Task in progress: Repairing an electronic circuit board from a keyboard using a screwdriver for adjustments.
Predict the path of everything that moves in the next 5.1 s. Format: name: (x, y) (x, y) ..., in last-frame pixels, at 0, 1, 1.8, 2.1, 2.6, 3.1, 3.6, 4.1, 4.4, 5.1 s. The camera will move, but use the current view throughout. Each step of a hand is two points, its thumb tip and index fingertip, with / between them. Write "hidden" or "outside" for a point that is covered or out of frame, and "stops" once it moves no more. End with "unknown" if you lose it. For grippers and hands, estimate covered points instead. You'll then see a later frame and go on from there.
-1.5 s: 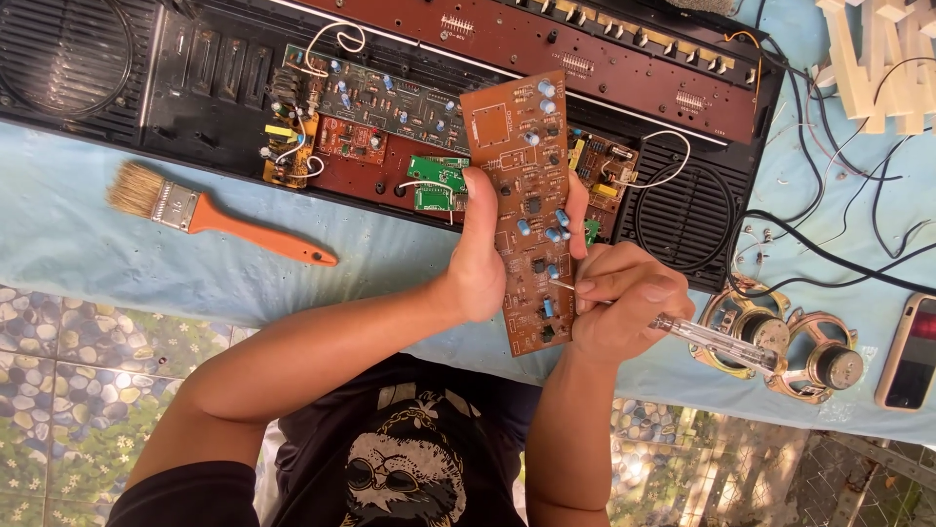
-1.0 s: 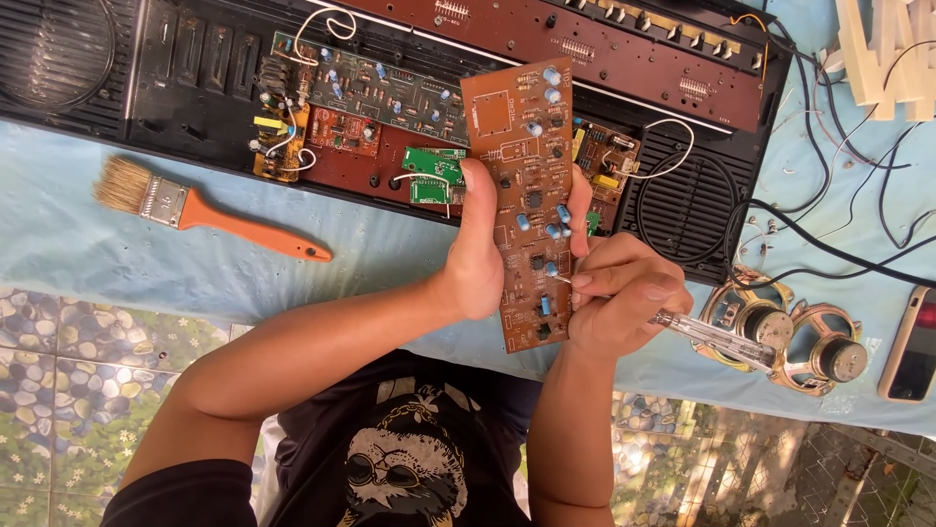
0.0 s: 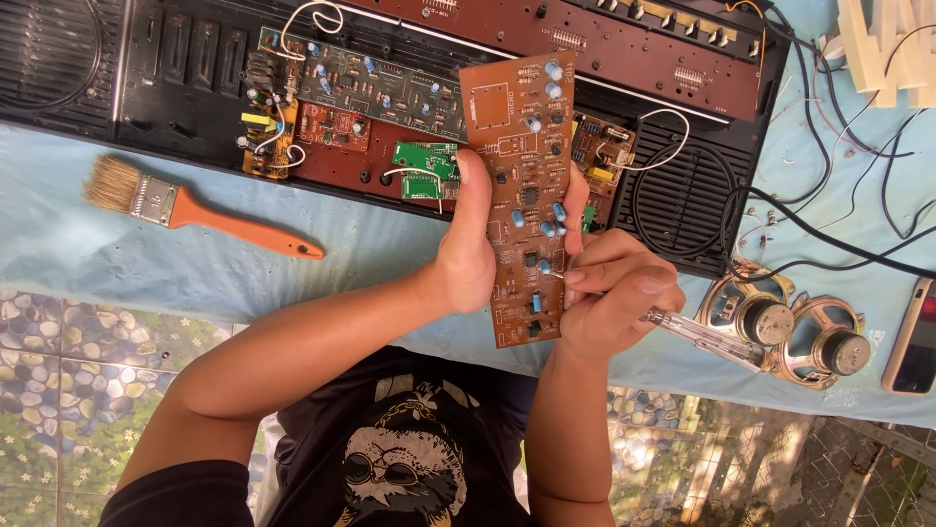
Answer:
long brown circuit board with blue capacitors: (522, 199) (515, 197) (508, 182) (534, 182) (510, 161) (482, 136) (493, 134) (545, 125) (500, 155) (519, 197)
clear-handled tester screwdriver: (667, 319) (663, 336) (711, 330) (706, 329) (623, 303) (567, 278) (576, 279) (592, 286) (638, 319) (675, 297)
left hand: (445, 137)/(572, 206) (431, 131)/(563, 202) (476, 139)/(566, 180) (610, 254)/(597, 208) (581, 172)/(582, 134) (552, 121)/(561, 42) outside (460, 57)/outside (421, 71)/(575, 91) (463, 106)/(585, 159)
right hand: (675, 275)/(580, 293) (674, 303)/(579, 297) (766, 332)/(649, 301) (756, 301)/(652, 279) (628, 222)/(587, 229) (496, 236)/(579, 199) (505, 242)/(589, 209) (521, 238)/(619, 210) (686, 385)/(680, 233) (720, 337)/(601, 278)

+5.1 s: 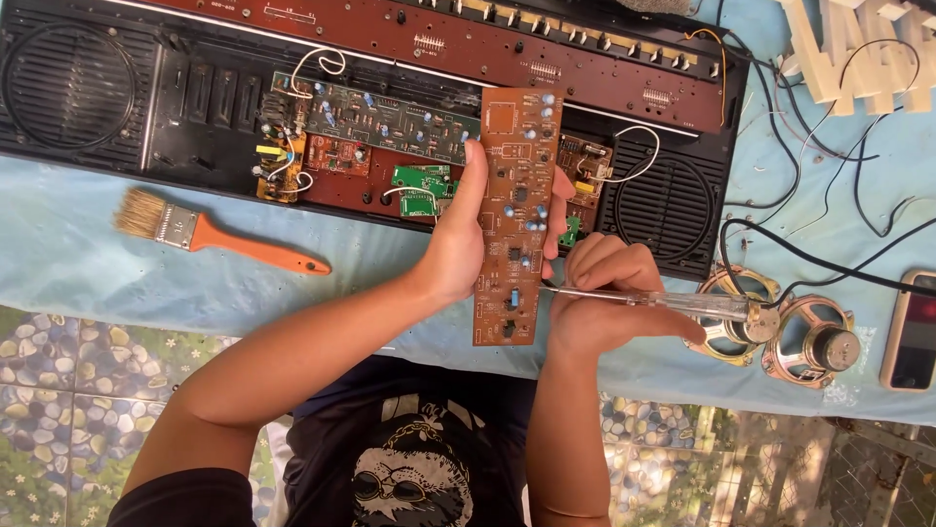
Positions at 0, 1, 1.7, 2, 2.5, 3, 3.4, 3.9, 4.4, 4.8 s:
long brown circuit board with blue capacitors: (513, 217) (493, 197) (491, 201) (494, 194) (512, 193) (505, 196) (508, 203) (512, 204) (509, 207) (519, 207)
clear-handled tester screwdriver: (658, 300) (564, 266) (540, 255) (552, 239) (574, 223) (569, 240) (572, 254) (582, 262) (571, 271) (576, 252)
left hand: (462, 143)/(568, 183) (427, 126)/(539, 157) (422, 150)/(543, 163) (442, 144)/(540, 144) (463, 132)/(557, 157) (451, 149)/(555, 166) (449, 159)/(563, 166) (451, 156)/(565, 168) (450, 167)/(565, 174) (458, 201)/(568, 183)
right hand: (701, 332)/(592, 288) (535, 245)/(530, 245) (528, 240)/(533, 255) (528, 236)/(542, 240) (546, 234)/(556, 221) (542, 234)/(559, 254) (551, 231)/(550, 256) (552, 242)/(550, 254) (544, 250)/(541, 253) (546, 247)/(544, 253)

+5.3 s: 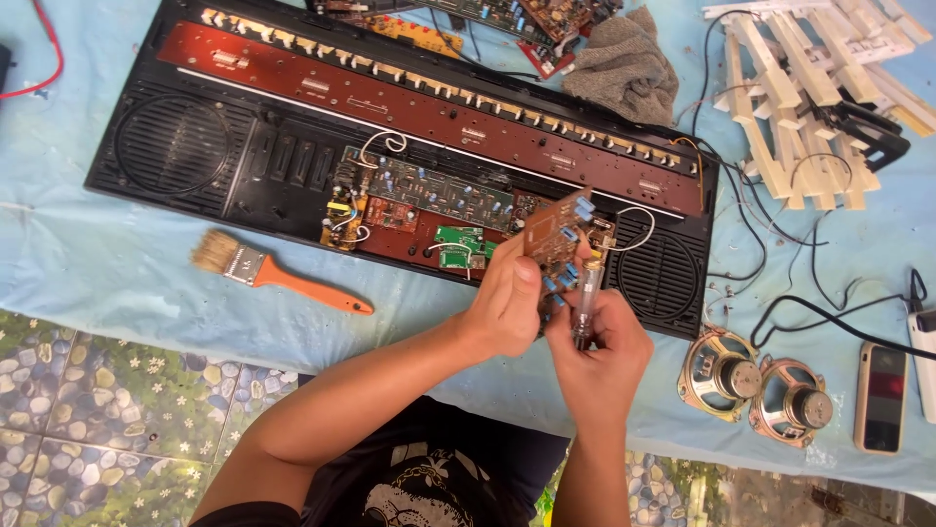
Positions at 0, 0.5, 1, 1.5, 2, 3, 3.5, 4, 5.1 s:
long brown circuit board with blue capacitors: (556, 256) (567, 253) (565, 253) (575, 254) (575, 253) (560, 250) (567, 253) (571, 251) (544, 263)
clear-handled tester screwdriver: (586, 302) (604, 304) (591, 316) (600, 310) (607, 307) (598, 305) (599, 305) (605, 307) (609, 308)
left hand: (510, 261)/(588, 251) (540, 255)/(594, 252) (542, 251)/(594, 250) (548, 261)/(601, 225) (553, 262)/(602, 223) (535, 255)/(589, 244) (541, 261)/(594, 247) (540, 266)/(599, 226) (489, 245)/(587, 248)
right hand: (563, 301)/(566, 305) (576, 306)/(584, 309) (561, 312)/(577, 309) (576, 312)/(588, 306) (582, 311)/(593, 307) (571, 306)/(584, 298) (569, 306)/(581, 307) (573, 310)/(584, 311) (583, 316)/(572, 322)

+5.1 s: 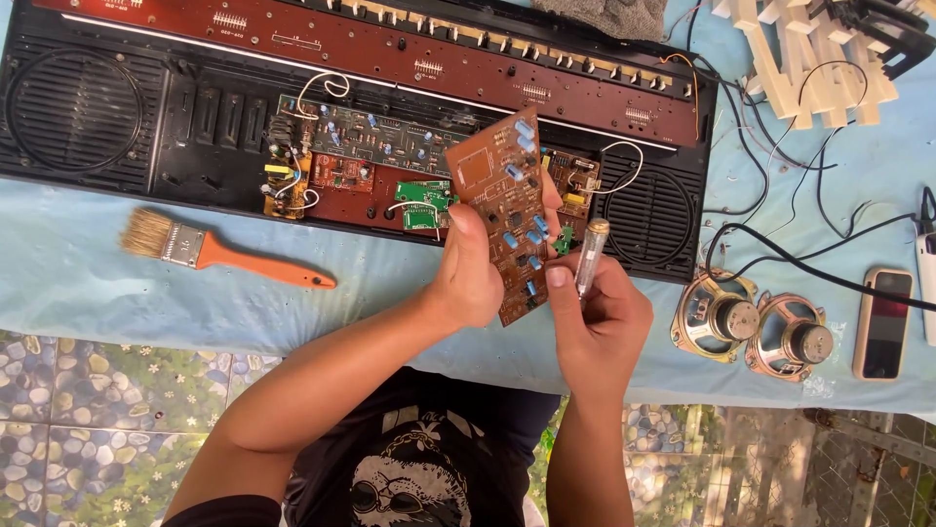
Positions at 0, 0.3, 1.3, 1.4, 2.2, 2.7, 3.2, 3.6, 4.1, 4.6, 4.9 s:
clear-handled tester screwdriver: (589, 261) (574, 254) (565, 258) (567, 259) (556, 284) (553, 279) (555, 280) (534, 274) (540, 276) (541, 279) (547, 282)
left hand: (443, 203)/(560, 196) (453, 246)/(560, 211) (469, 256)/(555, 216) (468, 254)/(558, 215) (442, 202)/(538, 207) (449, 212)/(542, 209) (450, 236)/(542, 221) (471, 233)/(535, 213) (469, 242)/(538, 211) (470, 237)/(540, 211) (451, 230)/(549, 225)
right hand: (561, 271)/(551, 278) (548, 267)/(542, 276) (544, 263)/(544, 282) (544, 265)/(547, 283) (547, 270)/(551, 278) (549, 270)/(557, 278) (546, 265)/(549, 275) (526, 276)/(546, 261) (531, 275)/(552, 262) (533, 278)/(553, 267) (543, 271)/(553, 279)

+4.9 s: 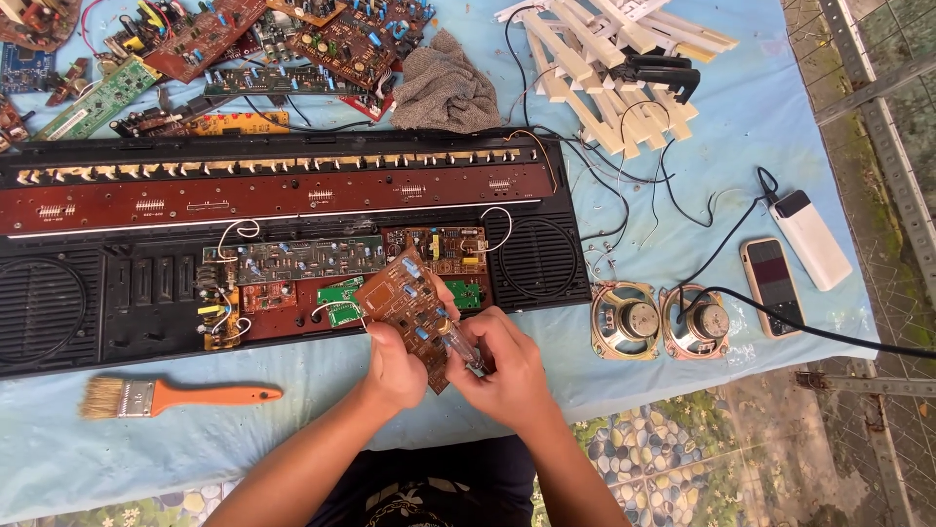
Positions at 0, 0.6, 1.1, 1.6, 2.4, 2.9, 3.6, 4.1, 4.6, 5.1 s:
left hand: (355, 333)/(450, 299) (362, 329)/(456, 296) (360, 329)/(455, 294) (356, 329)/(451, 292) (356, 323)/(448, 288) (357, 314)/(450, 286) (364, 313)/(457, 290) (362, 311)/(459, 291) stops

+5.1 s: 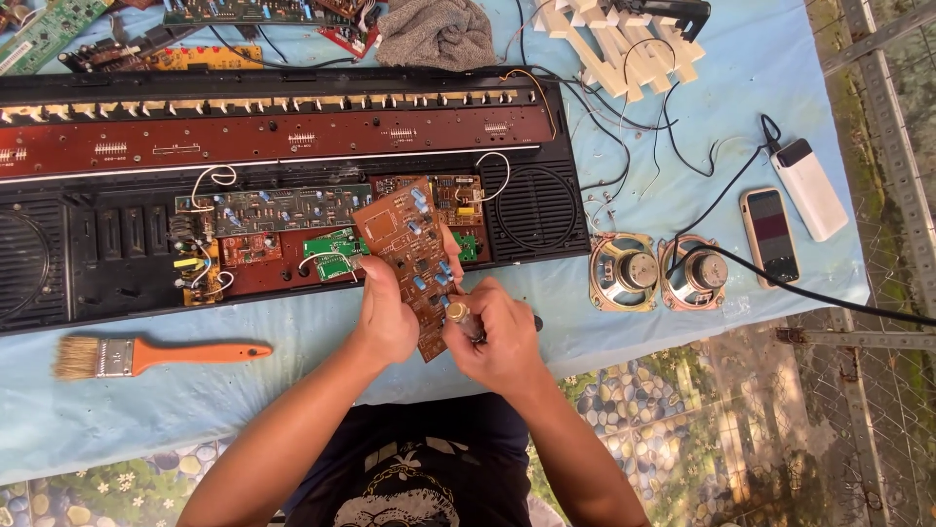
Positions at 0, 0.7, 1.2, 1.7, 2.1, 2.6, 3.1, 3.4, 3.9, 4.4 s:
long brown circuit board with blue capacitors: (414, 265) (410, 258) (384, 261) (390, 266) (387, 263) (388, 261) (389, 265) (396, 271) (381, 266) (331, 229)
clear-handled tester screwdriver: (467, 321) (465, 335) (534, 289) (495, 317) (469, 320) (470, 337) (469, 339) (556, 253) (453, 13) (522, 133)
left hand: (348, 263)/(456, 252) (345, 255)/(447, 240) (299, 238)/(426, 229) (299, 240)/(433, 238) (307, 242)/(437, 242) (304, 218)/(420, 223) (311, 219)/(412, 220) (319, 220)/(423, 224) (297, 228)/(394, 219) (227, 218)/(357, 185)
right hand: (454, 299)/(463, 316) (452, 310)/(453, 320) (516, 287)/(501, 300) (454, 311)/(460, 309) (445, 303)/(452, 314) (446, 323)/(453, 329) (459, 317)/(454, 326) (555, 238)/(536, 268) outside (486, 110)/(473, 152)

